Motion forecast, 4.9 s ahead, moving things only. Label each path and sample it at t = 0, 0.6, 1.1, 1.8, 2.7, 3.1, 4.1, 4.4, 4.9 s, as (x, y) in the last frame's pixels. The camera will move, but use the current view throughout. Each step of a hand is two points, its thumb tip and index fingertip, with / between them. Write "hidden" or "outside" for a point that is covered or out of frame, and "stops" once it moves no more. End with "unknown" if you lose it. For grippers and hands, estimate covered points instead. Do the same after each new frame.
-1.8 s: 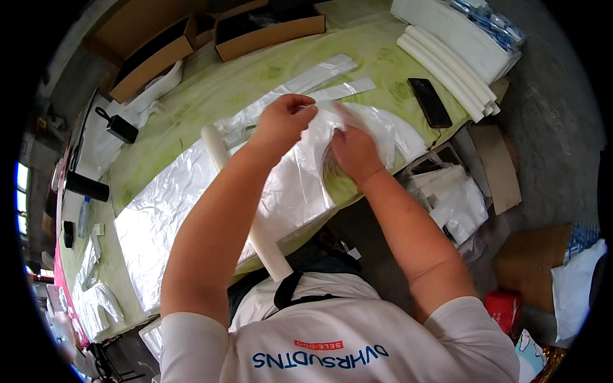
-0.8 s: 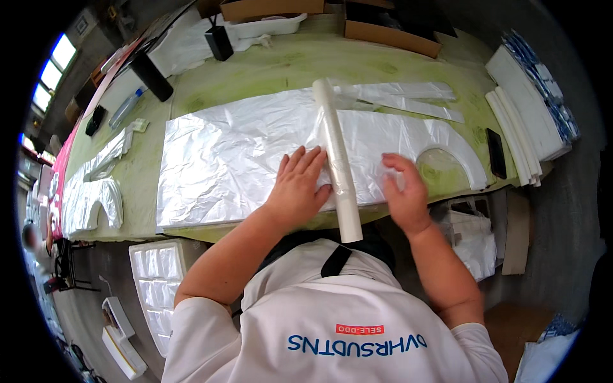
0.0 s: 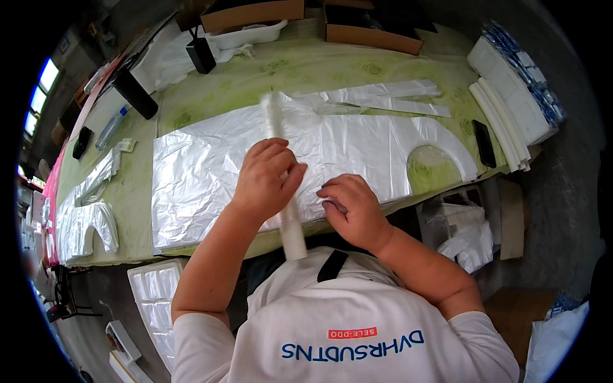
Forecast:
white rolling tube: (284, 175) (247, 181) hidden hidden (250, 180) stops
thin white plastic apron: (244, 177) (228, 173) (238, 177) (229, 174) (234, 172) (226, 175) (213, 176) stops
left hand: (300, 172)/(297, 163) (257, 199)/(259, 173) unknown
right hand: (326, 208)/(322, 196) (271, 162)/(272, 137) (417, 94)/(435, 86) (313, 165)/(307, 142) (420, 99)/(436, 94) (305, 154)/(300, 130) (313, 70)/(327, 31) (287, 87)/(304, 32) (279, 149)/(277, 126)

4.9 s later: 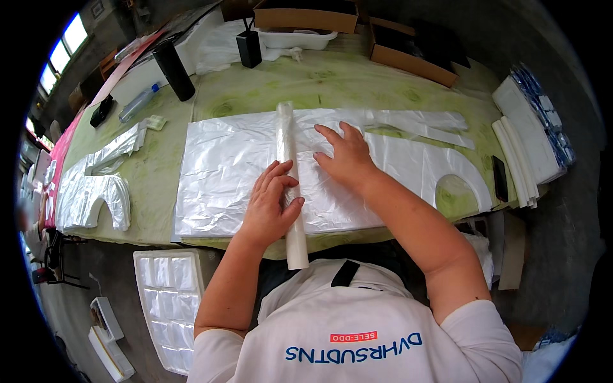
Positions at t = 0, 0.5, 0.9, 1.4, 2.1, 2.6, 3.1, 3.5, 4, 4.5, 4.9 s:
white rolling tube: (290, 184) (291, 183) (289, 185) (247, 186) (184, 175) (221, 192) (301, 235) (305, 230) (352, 205) (365, 219) (351, 209)
thin white plastic apron: (254, 172) (248, 172) (245, 170) (228, 177) (186, 169) (219, 175) (294, 219) (297, 214) (343, 188) (352, 202) (342, 195)
left hand: (298, 201)/(293, 185) (269, 205)/(257, 189) (300, 192)/(306, 180) (259, 216)/(260, 196) (198, 192)/(173, 168) (220, 177)/(233, 182) (326, 260)/(279, 226) (332, 261)/(279, 228) (340, 227)/(319, 182) (317, 142)/(311, 144) (304, 125)/(300, 131)
right hand: (322, 156)/(322, 134) (273, 199)/(265, 177) (280, 214)/(271, 205) (318, 271)/(310, 266) (338, 266)/(332, 262) (337, 259)/(330, 252) (325, 245)/(319, 250) (325, 250)/(319, 250) (368, 231)/(359, 228) (389, 256)/(386, 240) (373, 258)/(373, 233)

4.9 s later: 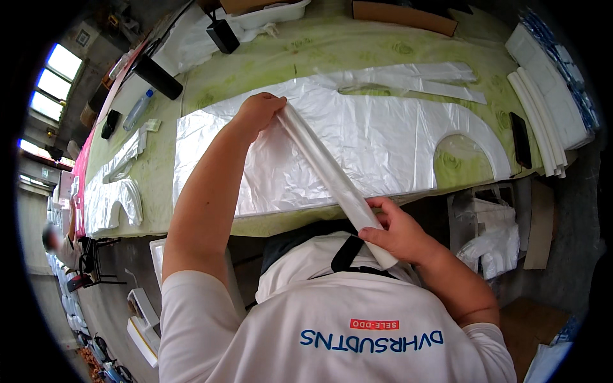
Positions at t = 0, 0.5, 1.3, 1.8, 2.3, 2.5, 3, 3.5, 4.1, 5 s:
white rolling tube: (337, 182) (411, 258) (344, 167) (356, 108) stops
thin white plastic apron: (326, 168) (328, 163) (321, 181) (313, 184) (305, 158) (304, 162) (312, 172) (310, 196) (298, 191) (294, 183)
left hand: (283, 100)/(281, 107) (285, 101)/(278, 104) (319, 218)/(344, 199) (319, 228)/(346, 213) (302, 189)/(273, 148) (319, 197)/(299, 147) (324, 208)/(314, 158) (300, 215)/(314, 185) (287, 208)/(285, 183) (301, 204)/(290, 171)
right hand: (358, 236)/(364, 207) (442, 313)/(443, 292) (416, 188)/(414, 159) (369, 173)/(359, 143) (319, 176)/(326, 164) (320, 172)/(327, 155) (331, 189)/(333, 159) (335, 216)/(328, 192) (319, 192)/(316, 185) (311, 183)/(307, 162)

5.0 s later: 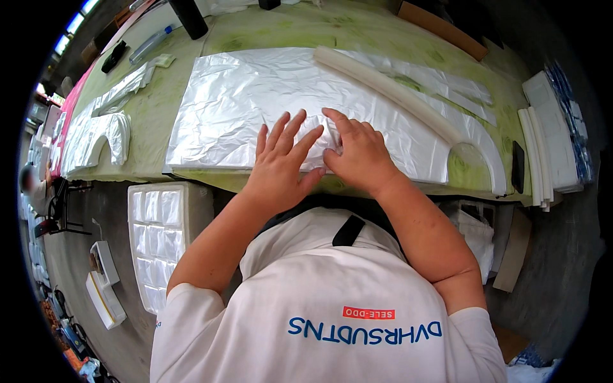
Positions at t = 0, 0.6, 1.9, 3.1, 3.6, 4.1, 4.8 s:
white rolling tube: (393, 91) (393, 91) (393, 91) (416, 91) (377, 132) (370, 135) (370, 135)
thin white plastic apron: (314, 146) (313, 197) (156, 272) hidden hidden hidden hidden
thin white plastic apron: hidden hidden hidden (339, 116) (339, 116) (381, 126) (387, 132)
left hand: (317, 169)/(316, 131) (309, 181)/(311, 173) (156, 271)/(157, 266) (335, 167)/(348, 154) (382, 161)/(391, 134) (424, 170)/(425, 155) (423, 157)/(420, 152)
right hand: (330, 149)/(330, 129) (332, 189)/(335, 162) (314, 193)/(307, 182) (456, 151)/(455, 122) (378, 199)/(384, 170) (400, 214)/(400, 195) (433, 185)/(438, 173)

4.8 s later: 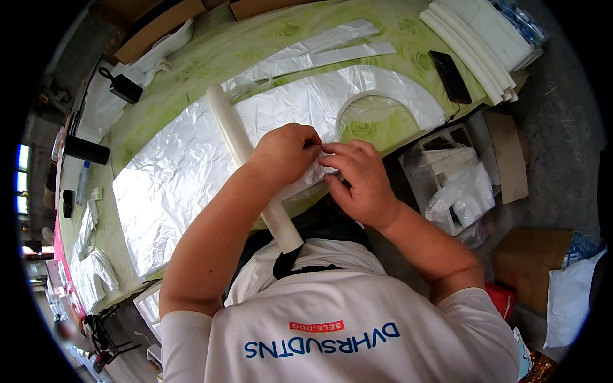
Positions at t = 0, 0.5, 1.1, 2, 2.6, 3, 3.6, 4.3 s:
white rolling tube: (251, 170) (251, 170) (251, 170) (251, 170) (234, 177) (207, 191) (169, 219) (132, 226)
thin white plastic apron: (263, 153) (269, 151) (285, 146) (221, 172) (186, 190) (180, 196) (156, 212) (133, 216)
left hand: (316, 150)/(313, 145) (290, 139)/(286, 138) (334, 77)/(319, 68) (162, 176)/(157, 173) (219, 173)/(209, 154) (221, 190)/(217, 176) (171, 232)/(157, 210) (146, 250)/(120, 238)
right hand: (333, 178)/(327, 164) (323, 150)/(318, 130) (334, 102)/(328, 79) (385, 108)/(386, 89) (252, 228)/(239, 217) (255, 223)/(244, 218) (259, 249)/(247, 249) (273, 246)/(263, 246)

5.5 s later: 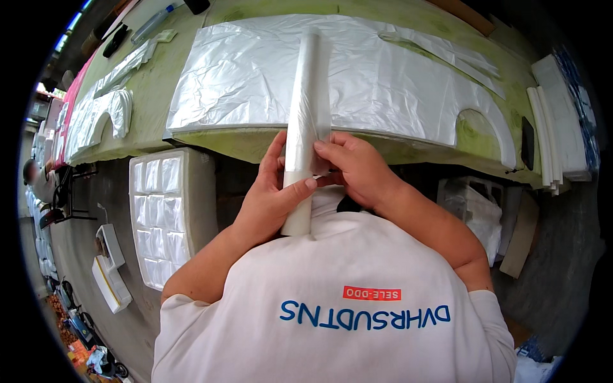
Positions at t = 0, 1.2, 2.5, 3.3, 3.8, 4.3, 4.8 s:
white rolling tube: (303, 132) (379, 138) (448, 216) (407, 60) (411, 65) stops
thin white plastic apron: (306, 110) (365, 116) (357, 96) (347, 106) (352, 93) (351, 88) (358, 123)
left hand: (313, 179)/(286, 134) (331, 36)/(321, 25) (332, 35)/(318, 17) (331, 155)/(367, 148) (343, 115)/(331, 71) (358, 121)/(364, 74) (334, 150)/(369, 123)
right hand: (319, 140)/(309, 150) (397, 172)/(403, 155) (446, 273)/(455, 249) (436, 96)/(442, 73) (358, 113)/(359, 107) (359, 96)/(369, 83) (386, 147)/(385, 119)

